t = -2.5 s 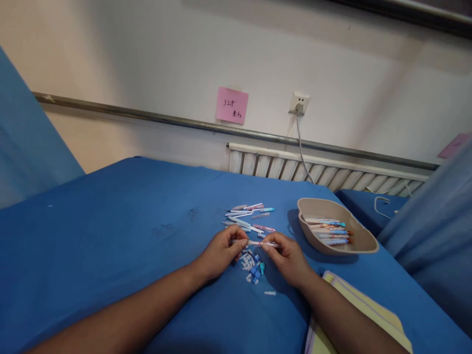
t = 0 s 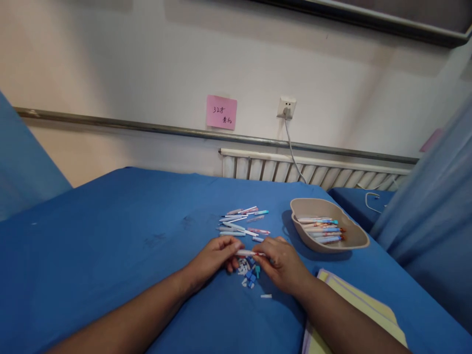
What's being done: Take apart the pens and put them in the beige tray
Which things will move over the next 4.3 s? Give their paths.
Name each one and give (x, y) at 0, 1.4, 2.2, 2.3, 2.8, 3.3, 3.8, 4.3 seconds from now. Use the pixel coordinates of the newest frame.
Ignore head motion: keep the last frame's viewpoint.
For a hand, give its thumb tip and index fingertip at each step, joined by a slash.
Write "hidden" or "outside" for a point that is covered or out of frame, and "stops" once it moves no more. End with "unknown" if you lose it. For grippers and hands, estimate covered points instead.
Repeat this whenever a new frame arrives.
white pen with pink print: (249, 254) (259, 247) (285, 215) (311, 209) hidden hidden hidden hidden
left hand: (244, 247)/(243, 250) (246, 252)/(241, 251) (277, 223)/(275, 224) (298, 215)/(297, 216) (318, 212)/(317, 212) (221, 232)/(223, 231) (216, 251)/(232, 242) (223, 250)/(228, 247)
right hand: (255, 258)/(252, 256) (255, 251)/(255, 250) (248, 255)/(248, 254) (249, 255)/(245, 253) (253, 256)/(240, 246) (265, 234)/(265, 241) (267, 236)/(266, 239) (253, 237)/(252, 236)

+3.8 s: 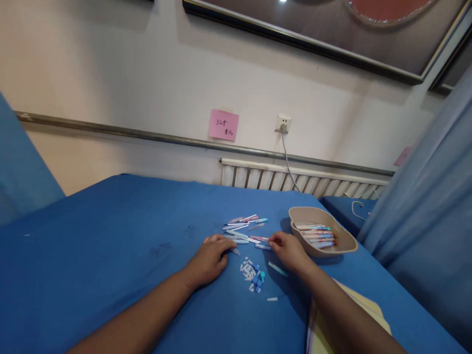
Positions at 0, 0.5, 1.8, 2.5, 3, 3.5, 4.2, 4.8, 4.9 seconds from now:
translucent grey pen barrel: hidden hidden (234, 243) (225, 245) (227, 250) (237, 255) (228, 251) stops
white pen refill: hidden hidden (253, 237) (248, 241) (240, 249) (246, 249) (232, 237) (232, 233) (233, 233)
left hand: (224, 258)/(239, 249) (230, 257)/(235, 254) (231, 246)/(234, 245) (233, 246)/(231, 243) (236, 252)/(234, 250) (242, 257)/(244, 257) (234, 239)/(238, 243) stops
right hand: (270, 243)/(269, 246) (257, 244)/(256, 244) (264, 231)/(263, 236) (260, 237)/(260, 243) (250, 243)/(252, 250) (258, 234)/(251, 239) (273, 260)/(272, 256) (273, 259)/(272, 255) (271, 256)/(272, 253)

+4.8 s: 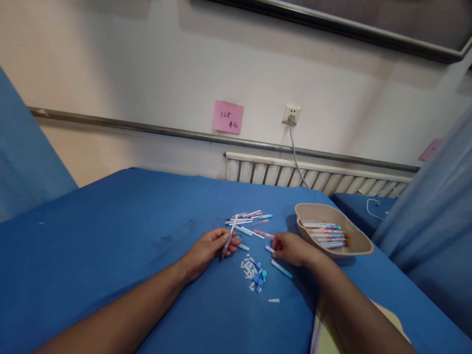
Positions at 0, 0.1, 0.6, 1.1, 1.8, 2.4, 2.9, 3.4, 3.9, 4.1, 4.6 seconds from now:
translucent grey pen barrel: (226, 246) (226, 245) (228, 240) (229, 241) (228, 245) (229, 247) (232, 246) (229, 243) (235, 240) stops
white pen refill: (232, 228) (232, 228) (235, 228) (240, 236) (242, 240) hidden hidden hidden hidden hidden hidden
pink patterned pen barrel: (264, 234) (264, 234) (263, 234) (260, 229) (255, 236) (251, 243) (249, 245) (248, 244) stops
left hand: (234, 233)/(238, 237) (234, 233)/(237, 236) (234, 236)/(235, 237) (234, 243)/(238, 242) (235, 247)/(240, 245) (237, 249)/(241, 245) (234, 237)/(234, 243) (237, 246)/(234, 232) (234, 237)/(233, 235) (236, 247)/(234, 238) (236, 245)/(235, 236)
right hand: (275, 256)/(275, 252) (274, 253)/(274, 250) (269, 237)/(267, 235) (269, 226)/(266, 230) (261, 234)/(259, 235) (253, 245)/(249, 241) (251, 249)/(248, 247) (251, 246)/(249, 247) (254, 243)/(252, 244) stops

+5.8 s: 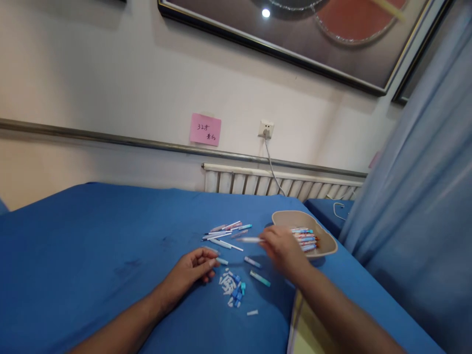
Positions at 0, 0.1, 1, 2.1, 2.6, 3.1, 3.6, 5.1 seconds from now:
translucent grey pen barrel: (246, 240) (274, 226) hidden hidden hidden hidden hidden hidden
pink patterned pen barrel: (261, 241) (289, 227) hidden hidden hidden hidden hidden hidden
light blue pen barrel: (221, 261) (221, 261) (221, 261) (221, 261) (215, 262) (204, 251) (207, 253) (211, 265)
white pen refill with dark tip: hidden hidden hidden (233, 244) (235, 237) (233, 246) (233, 246) (224, 259)
left hand: (218, 260)/(217, 258) (219, 261)/(217, 259) (216, 259)/(215, 257) (207, 255)/(210, 253) (211, 271)/(216, 263) (204, 254)/(210, 252) (206, 257)/(213, 254) (214, 270)/(220, 266)
right hand: (262, 242)/(259, 241) (284, 230)/(282, 230) (288, 223)/(282, 220) (244, 253)/(239, 251) (243, 237)/(241, 246) (241, 238)/(243, 245) (241, 239)/(242, 246) (226, 250)/(230, 258)

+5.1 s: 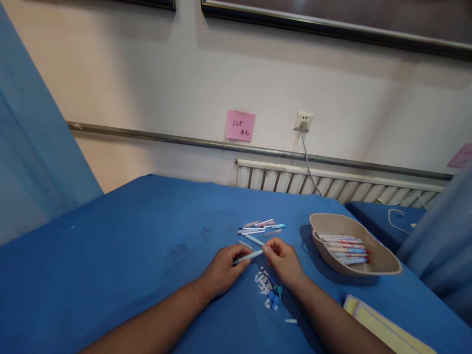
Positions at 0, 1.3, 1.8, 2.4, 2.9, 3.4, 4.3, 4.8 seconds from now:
light blue pen barrel: (249, 257) (247, 251) (236, 232) (237, 232) (248, 253) (246, 258) stops
white pen refill with dark tip: (260, 253) (259, 246) (242, 225) (243, 225) (263, 240) (269, 230) (260, 229) (261, 233)
translucent grey pen barrel: (245, 246) (245, 246) (245, 246) (245, 246) hidden hidden (245, 249) (240, 234)
left hand: (251, 261)/(255, 259) (249, 254)/(253, 254) (239, 237)/(238, 235) (239, 237)/(238, 237) (246, 259)/(250, 260) (246, 253)/(253, 254) (242, 254)/(243, 250) (238, 237)/(237, 235)
right hand: (263, 245)/(265, 253) (271, 234)/(262, 237) (262, 245)/(255, 246) (266, 236)/(262, 237) (271, 226)/(273, 234) (279, 221)/(280, 230) (275, 227)/(276, 233) (272, 230)/(273, 235)

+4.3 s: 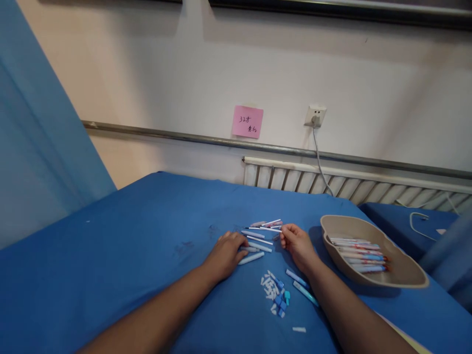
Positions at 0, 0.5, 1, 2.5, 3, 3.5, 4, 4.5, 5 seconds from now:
white pen refill with dark tip: (266, 229) (268, 234) (268, 234) (257, 244) (258, 244) (276, 236) (277, 233) (276, 232) (271, 237)
translucent grey pen barrel: (251, 249) (245, 233) (243, 233) (243, 242) (242, 246) (250, 246) (246, 241) (249, 239) (255, 249)
left hand: (247, 254)/(249, 250) (244, 237)/(243, 235) (241, 236)/(242, 233) (249, 246)/(249, 244) (252, 250)/(250, 247) (250, 248)/(250, 248) (248, 243)/(247, 244) (248, 241)/(246, 240) (257, 252)/(253, 252)
right hand: (282, 227)/(283, 234) (280, 230)/(280, 236) (281, 230)/(281, 236) (266, 237)/(264, 242) (271, 235)/(269, 241) (288, 225)/(286, 229) (288, 223)/(288, 229) (288, 222)/(288, 229) (279, 224)/(276, 231)

